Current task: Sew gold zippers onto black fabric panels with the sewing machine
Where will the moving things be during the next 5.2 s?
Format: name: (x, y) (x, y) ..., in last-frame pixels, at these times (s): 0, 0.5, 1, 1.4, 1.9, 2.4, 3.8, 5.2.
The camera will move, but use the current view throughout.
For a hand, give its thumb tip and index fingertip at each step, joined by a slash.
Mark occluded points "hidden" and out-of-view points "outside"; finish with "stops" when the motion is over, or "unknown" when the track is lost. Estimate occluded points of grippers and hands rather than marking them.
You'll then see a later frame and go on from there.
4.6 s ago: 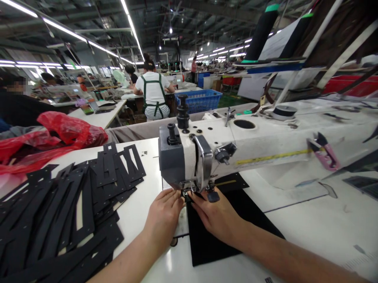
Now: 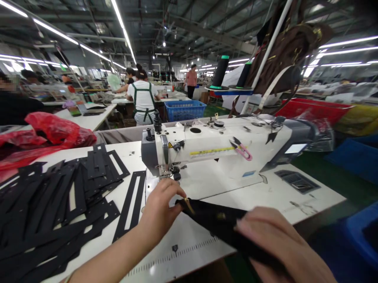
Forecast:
black fabric panel with gold zipper: (223, 226) (199, 253) (198, 231) (197, 226) (195, 216) (196, 218) (193, 223) (192, 216)
black slotted zipper trim strip: (132, 204) (132, 204) (132, 204) (132, 204) (132, 204) (139, 226) (171, 219) (174, 209)
left hand: (178, 201)/(183, 202) (162, 234)/(168, 225) (185, 263)/(178, 198) (186, 244)/(179, 194) (175, 241)/(179, 232) outside/(149, 229) (160, 213)/(169, 206) (155, 218)/(169, 205)
right hand: (244, 241)/(231, 227) outside/(194, 282) (191, 227)/(186, 203) (186, 217)/(179, 198) (185, 210)/(175, 194) (174, 225)/(166, 205) (178, 213)/(167, 199) (177, 214)/(170, 194)

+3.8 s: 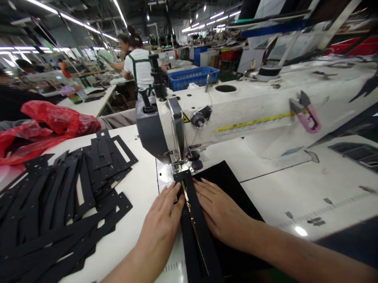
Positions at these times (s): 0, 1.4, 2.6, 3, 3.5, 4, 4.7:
black fabric panel with gold zipper: (221, 220) (216, 207) (218, 210) (210, 196) stops
black slotted zipper trim strip: (194, 224) (187, 205) (187, 215) (184, 199) (183, 196) (185, 194) (187, 200)
left hand: (177, 208)/(186, 197) (171, 211)/(186, 196) (174, 206)/(186, 193) (174, 191)/(182, 180) (178, 194)/(183, 182) (176, 193)/(183, 182) (174, 185)/(183, 177)
right hand: (198, 207)/(183, 190) (197, 207)/(186, 183) (201, 206)/(181, 188) (195, 189)/(178, 176) (199, 192)/(180, 177) (197, 191)/(180, 178) (193, 188)/(177, 173)

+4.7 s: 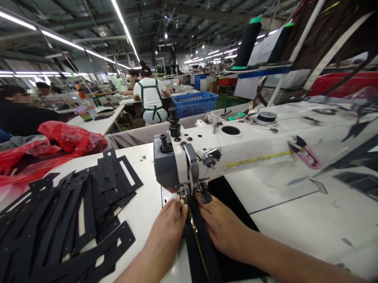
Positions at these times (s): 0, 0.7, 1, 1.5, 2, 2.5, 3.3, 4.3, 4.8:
black fabric panel with gold zipper: (221, 228) (227, 230) (228, 231) (224, 220) (218, 213) (217, 216) (220, 220) (216, 201) (215, 191)
black slotted zipper trim strip: (197, 236) (196, 239) (198, 239) (195, 224) (194, 227) (198, 228) (194, 226) (191, 211) (189, 202)
left hand: (183, 216)/(191, 206) (183, 230)/(192, 221) (184, 231)/(193, 221) (183, 217)/(192, 211) (182, 229)/(193, 211) (182, 233)/(193, 210) (184, 233)/(192, 217) (186, 220)/(193, 214) (182, 210)/(189, 205)
right hand: (202, 219)/(185, 202) outside/(193, 274) outside/(193, 272) (207, 262)/(185, 250) (194, 214)/(191, 213) (195, 199)/(194, 202) (211, 275)/(194, 261) (199, 237)/(189, 233) (195, 217)/(189, 219)

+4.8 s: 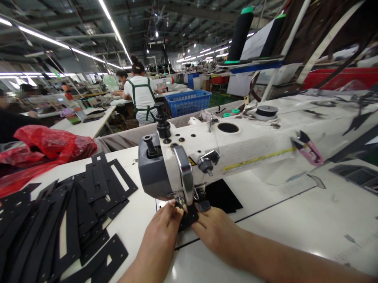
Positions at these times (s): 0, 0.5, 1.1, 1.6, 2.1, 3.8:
black fabric panel with gold zipper: (213, 195) (214, 194) (215, 191) (215, 190) (216, 190) (228, 232)
black slotted zipper trim strip: (185, 209) (185, 207) (185, 205) (183, 205) (182, 205) (209, 198)
left hand: (178, 218)/(186, 212) (179, 225)/(192, 219) (179, 216)/(184, 209) (179, 214)/(185, 211) (178, 213)/(182, 213) (186, 232)/(184, 214)
right hand: (193, 225)/(187, 228) (195, 231)/(183, 224) (194, 213)/(182, 213) (194, 214)/(187, 213) (190, 207)/(186, 209) unknown

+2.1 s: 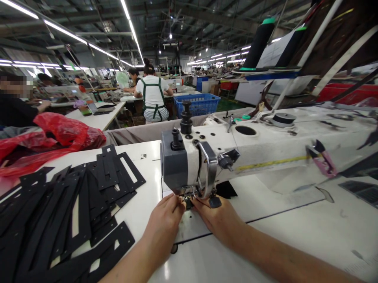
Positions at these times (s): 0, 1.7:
black fabric panel with gold zipper: (223, 190) (233, 231)
black slotted zipper trim strip: (189, 201) (216, 197)
left hand: (184, 208)/(188, 209) (191, 227)/(190, 210)

